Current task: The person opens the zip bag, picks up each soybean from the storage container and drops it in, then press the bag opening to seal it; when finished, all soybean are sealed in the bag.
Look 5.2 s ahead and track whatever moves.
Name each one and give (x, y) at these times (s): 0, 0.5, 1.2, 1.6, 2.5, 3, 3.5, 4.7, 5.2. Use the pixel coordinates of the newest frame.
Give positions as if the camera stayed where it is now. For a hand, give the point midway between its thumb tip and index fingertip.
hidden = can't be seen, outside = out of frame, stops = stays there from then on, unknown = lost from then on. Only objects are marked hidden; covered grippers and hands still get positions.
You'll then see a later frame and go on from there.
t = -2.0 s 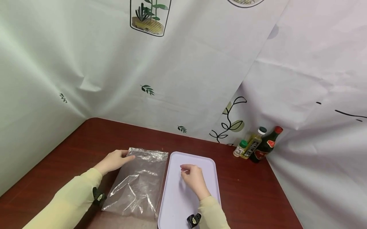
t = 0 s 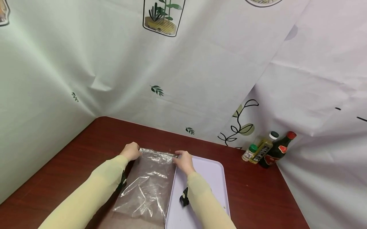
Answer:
clear plastic zip bag: (149, 184) (145, 188) (145, 190) (140, 190) (144, 195) (148, 196) (151, 196) (146, 174) (147, 171)
left hand: (135, 156) (140, 152) (138, 153) (139, 149) (152, 154) (158, 155) (163, 149) (172, 170) (171, 170)
right hand: (171, 158) (168, 159) (168, 161) (165, 163) (167, 166) (169, 171) (172, 173) (171, 174) (172, 176)

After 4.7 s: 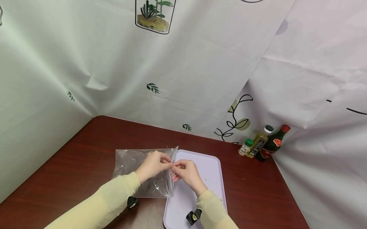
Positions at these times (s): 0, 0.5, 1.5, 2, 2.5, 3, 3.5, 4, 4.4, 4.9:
clear plastic zip bag: (143, 170) (143, 167) (144, 165) (142, 165) (143, 170) (145, 172) (147, 173) (148, 171) stops
left hand: (169, 166) (168, 166) (168, 170) (166, 169) (168, 173) (166, 174) (164, 172) (159, 175) (161, 175) (162, 171)
right hand: (168, 170) (168, 172) (171, 174) (175, 175) (181, 175) (181, 177) (179, 176) (178, 176) (177, 176) (180, 177)

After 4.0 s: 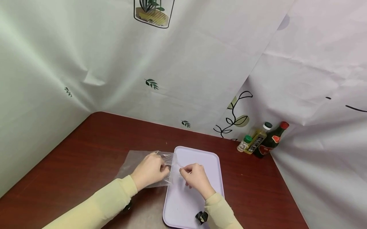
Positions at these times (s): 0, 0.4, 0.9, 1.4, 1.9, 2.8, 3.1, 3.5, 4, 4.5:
left hand: (159, 172) (160, 172) (161, 168) (161, 163) (160, 159) (164, 164) stops
right hand: (178, 173) (177, 173) (180, 174) (181, 174) (183, 173) (191, 176) (197, 180) (211, 185) (218, 196) (220, 198)

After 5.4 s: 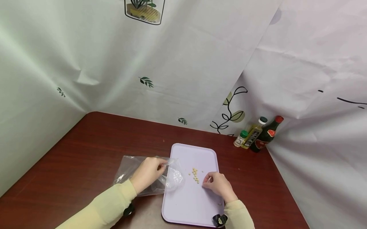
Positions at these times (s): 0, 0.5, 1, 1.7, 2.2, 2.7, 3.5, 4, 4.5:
small yellow soybean: (202, 186) (192, 181) (184, 180) (181, 180) hidden hidden hidden hidden hidden
right hand: (202, 187) (191, 183) (182, 182) (180, 182) (186, 182) (192, 182) (208, 190) (218, 204) (221, 208)

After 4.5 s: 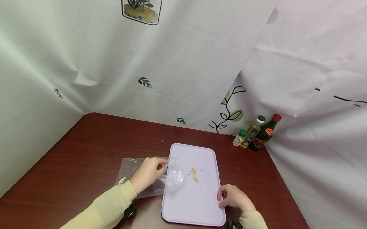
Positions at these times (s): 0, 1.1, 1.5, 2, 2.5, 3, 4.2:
small yellow soybean: (220, 205) (206, 192) (197, 186) (189, 180) (186, 180) hidden hidden
right hand: (220, 208) (206, 192) (196, 187) (188, 183) (185, 182) (190, 178) (197, 185)

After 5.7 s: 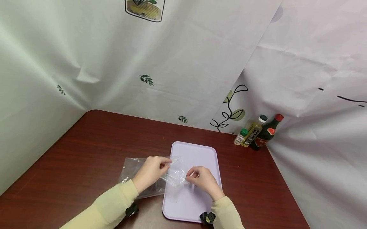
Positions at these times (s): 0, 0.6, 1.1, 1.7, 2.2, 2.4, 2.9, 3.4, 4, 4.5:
small yellow soybean: hidden hidden hidden (198, 178) (198, 179) (198, 178) (195, 176) (190, 175) (186, 177) hidden
right hand: (185, 180) (188, 178) (194, 178) (197, 181) (197, 181) (197, 180) (194, 179) (188, 177) (185, 179) (189, 178)

